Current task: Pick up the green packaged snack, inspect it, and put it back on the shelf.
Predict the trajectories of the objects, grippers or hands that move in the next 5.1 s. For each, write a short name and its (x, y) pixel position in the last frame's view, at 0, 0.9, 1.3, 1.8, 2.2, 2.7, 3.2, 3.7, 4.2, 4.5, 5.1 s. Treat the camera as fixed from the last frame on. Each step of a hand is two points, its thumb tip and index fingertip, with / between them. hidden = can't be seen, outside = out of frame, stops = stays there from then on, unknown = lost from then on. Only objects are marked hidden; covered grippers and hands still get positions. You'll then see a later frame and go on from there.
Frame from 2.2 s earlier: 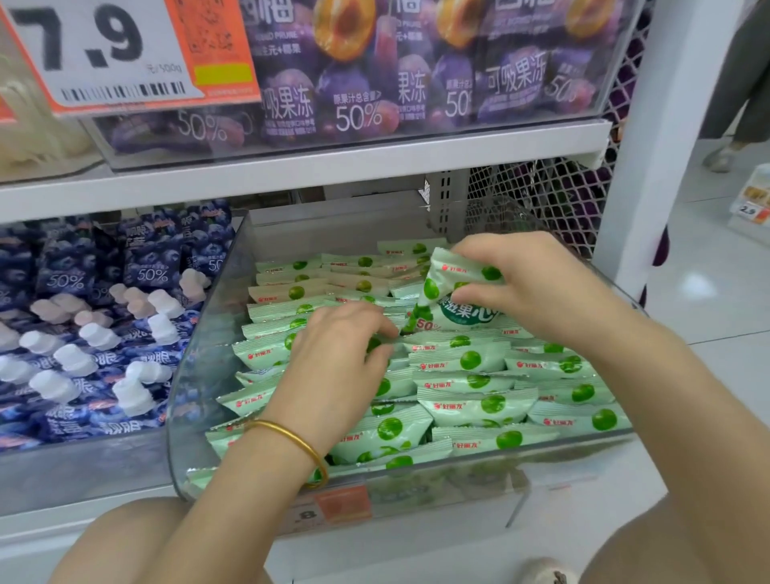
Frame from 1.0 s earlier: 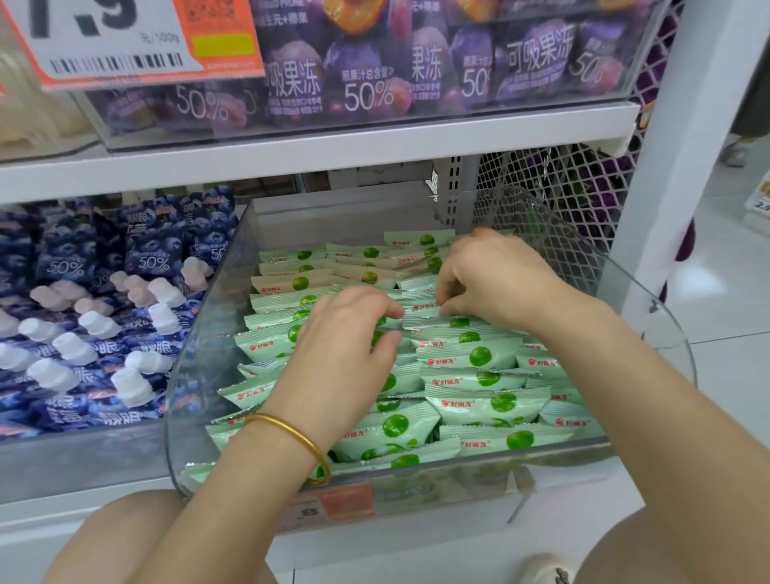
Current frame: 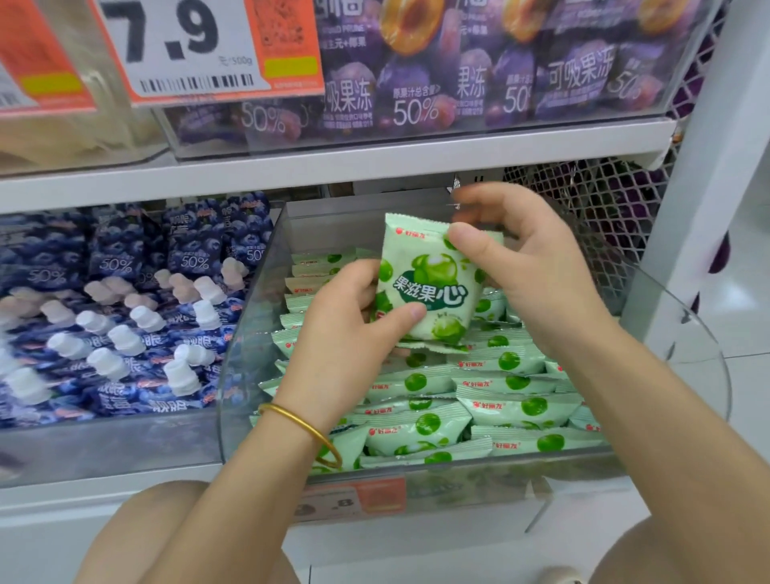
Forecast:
green snack packet: (431, 282) (410, 290) (407, 275) (399, 272) (397, 255) (413, 266) (411, 262) (427, 291) (503, 265) (502, 262) (486, 294)
left hand: (420, 307)/(416, 275) (410, 356)/(400, 273) (388, 307)/(367, 256) (405, 318)/(389, 260) (375, 289)/(399, 260) (401, 323)/(399, 239) (397, 295)/(393, 253) (375, 283)/(397, 285) (405, 267)/(415, 259) (433, 322)/(436, 283) (440, 332)/(434, 300)
right hand: (448, 230)/(450, 198) (423, 287)/(419, 227) (455, 236)/(434, 217) (443, 247)/(413, 211) (414, 273)/(417, 197) (431, 335)/(409, 222) (423, 332)/(412, 216) (467, 311)/(444, 225) (498, 265)/(505, 247) (498, 263)/(510, 248) (469, 291)/(480, 268)

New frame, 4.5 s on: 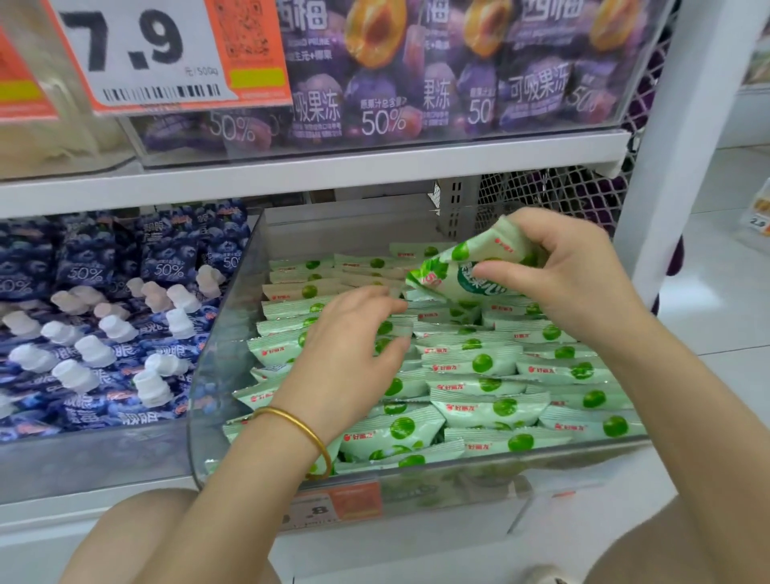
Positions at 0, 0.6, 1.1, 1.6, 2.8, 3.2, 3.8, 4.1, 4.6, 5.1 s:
green snack packet: (472, 267) (459, 298) (468, 297) (457, 300) (461, 322) stops
green snack packet: hidden hidden hidden hidden (437, 293) (439, 296) (443, 295) (455, 284) (458, 284) (438, 248)
left hand: (409, 326)/(411, 288) (415, 337)/(410, 305) (412, 332)/(409, 312) (413, 330)/(409, 312) (421, 321)/(420, 297) (419, 327)/(424, 302) (414, 318)/(418, 300) (427, 325)/(432, 302) (444, 311)/(453, 274) (423, 279)/(429, 232)
right hand: (470, 268)/(481, 253) (443, 295)/(454, 273) (448, 305)/(452, 290) (426, 321)/(453, 309) (450, 283)/(446, 283) (448, 282)/(446, 285) (454, 274)/(451, 279) (471, 254)/(463, 255) (479, 257)/(466, 246) (511, 288)/(494, 288)

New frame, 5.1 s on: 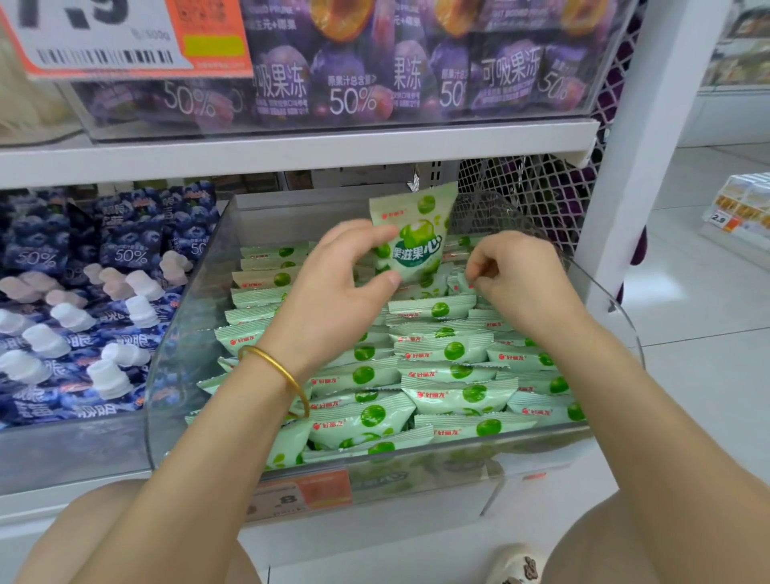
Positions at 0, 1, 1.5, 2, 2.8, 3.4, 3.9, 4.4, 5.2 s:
green snack packet: (411, 235) (360, 265) (360, 268) (371, 259) (367, 274) (379, 265) (395, 277) (436, 257) (425, 268)
left hand: (396, 267)/(403, 219) (350, 327)/(348, 226) (349, 325)/(345, 221) (395, 321)/(363, 251) (363, 348)/(365, 271) (358, 301)/(364, 264) (353, 261)/(372, 265) (377, 290)/(379, 280) (371, 292)/(356, 284)
right hand: (485, 277)/(468, 277) (391, 245)/(391, 230) (392, 241)/(394, 225) (387, 244)/(403, 226) (390, 234)/(379, 231) (404, 235)/(397, 232) (415, 272)/(406, 239) (445, 238)/(436, 230) (434, 249)/(426, 251)

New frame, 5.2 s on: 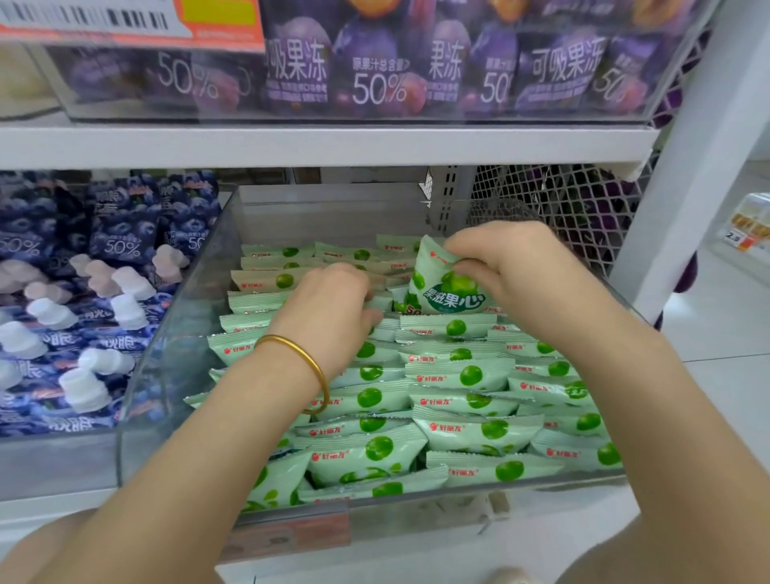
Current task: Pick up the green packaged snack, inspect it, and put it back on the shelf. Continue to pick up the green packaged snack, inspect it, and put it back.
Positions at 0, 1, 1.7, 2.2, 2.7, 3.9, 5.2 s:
green snack packet: (445, 283) (427, 302) (414, 307) (431, 312) stops
green snack packet: hidden hidden hidden (411, 293) (421, 270) (358, 285) (364, 284)
left hand: (381, 302)/(364, 292) (397, 297)/(400, 282) (394, 307)/(405, 298) (378, 296)/(386, 284) (352, 235)/(362, 215) (325, 301)/(317, 236) (343, 314)/(337, 246)
right hand: (454, 260)/(444, 262) (419, 303)/(422, 303) (413, 314)/(408, 312) (424, 285)/(426, 278) (435, 234)/(434, 230) (388, 271)/(413, 190) (389, 273)/(415, 236)

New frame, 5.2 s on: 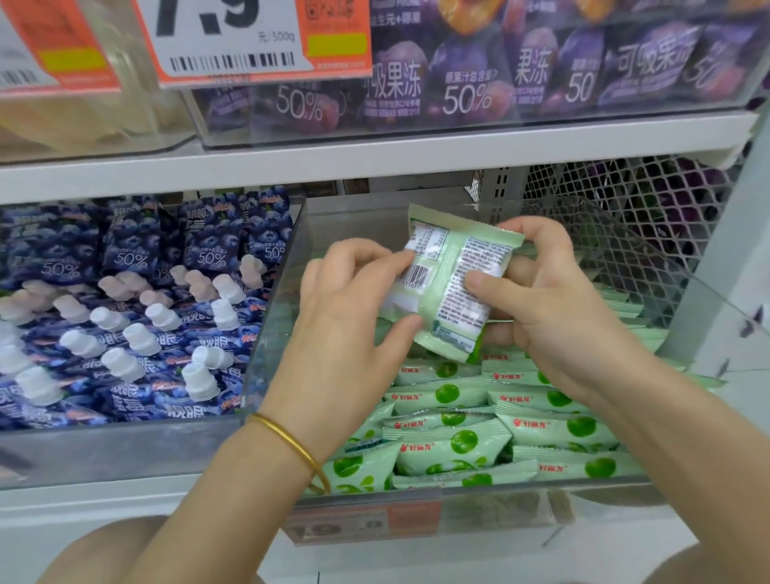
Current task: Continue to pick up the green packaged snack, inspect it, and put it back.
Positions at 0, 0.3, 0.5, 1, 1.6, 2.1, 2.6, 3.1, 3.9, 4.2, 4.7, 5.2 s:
green snack packet: (452, 282) (442, 279) (426, 252) (463, 284) (527, 237) (532, 267) (498, 286) (501, 298) stops
green snack packet: hidden hidden hidden hidden hidden hidden hidden hidden (480, 266) (444, 284) (443, 286) (464, 277)
left hand: (424, 312)/(415, 248) (475, 337)/(438, 242) (418, 294)/(437, 280) (446, 344)/(451, 277) (449, 296)/(432, 227) (466, 321)/(461, 273) (463, 320)/(453, 271) (460, 317)/(452, 271) (440, 290)/(434, 236) (428, 255)/(445, 245) (450, 289)/(437, 268) (458, 350)/(454, 256)
right hand: (466, 272)/(492, 236) (473, 243)/(466, 234) (477, 246)/(483, 224) (481, 261)/(477, 253) (522, 251)/(541, 215) (524, 268)/(523, 233) (493, 284)/(480, 257) (485, 281)/(484, 277) (516, 235)/(508, 232) (502, 242)/(496, 243) (527, 223)/(490, 208) (503, 251)/(503, 212)

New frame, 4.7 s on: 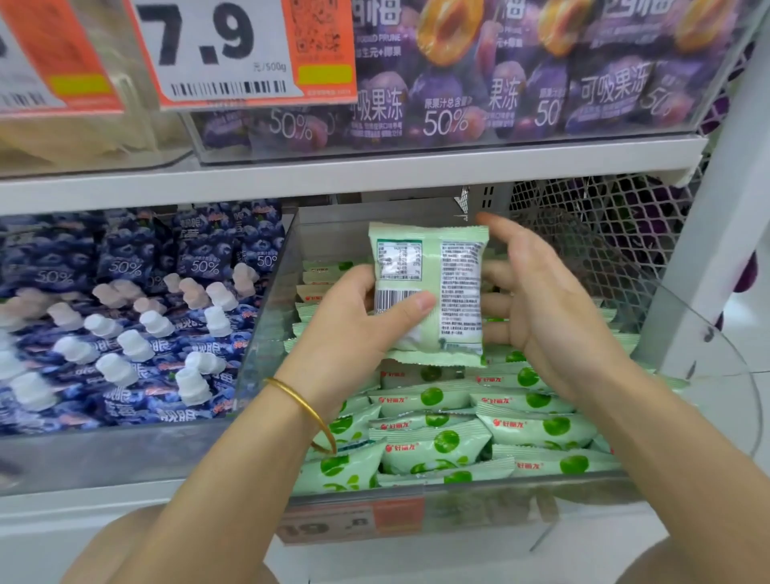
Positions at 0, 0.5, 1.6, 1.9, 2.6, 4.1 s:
green snack packet: (427, 294) (447, 285) (434, 276) (456, 285) (513, 238) (466, 289)
left hand: (433, 297)/(422, 277) (440, 354)/(437, 265) (475, 329)/(468, 264) (435, 324)/(444, 283) (436, 285)/(425, 231) (440, 321)/(431, 284)
right hand: (504, 236)/(471, 221) (484, 260)/(483, 224) (468, 270)/(446, 245) (485, 261)/(498, 222) (517, 248)/(529, 214) (449, 291)/(441, 273)

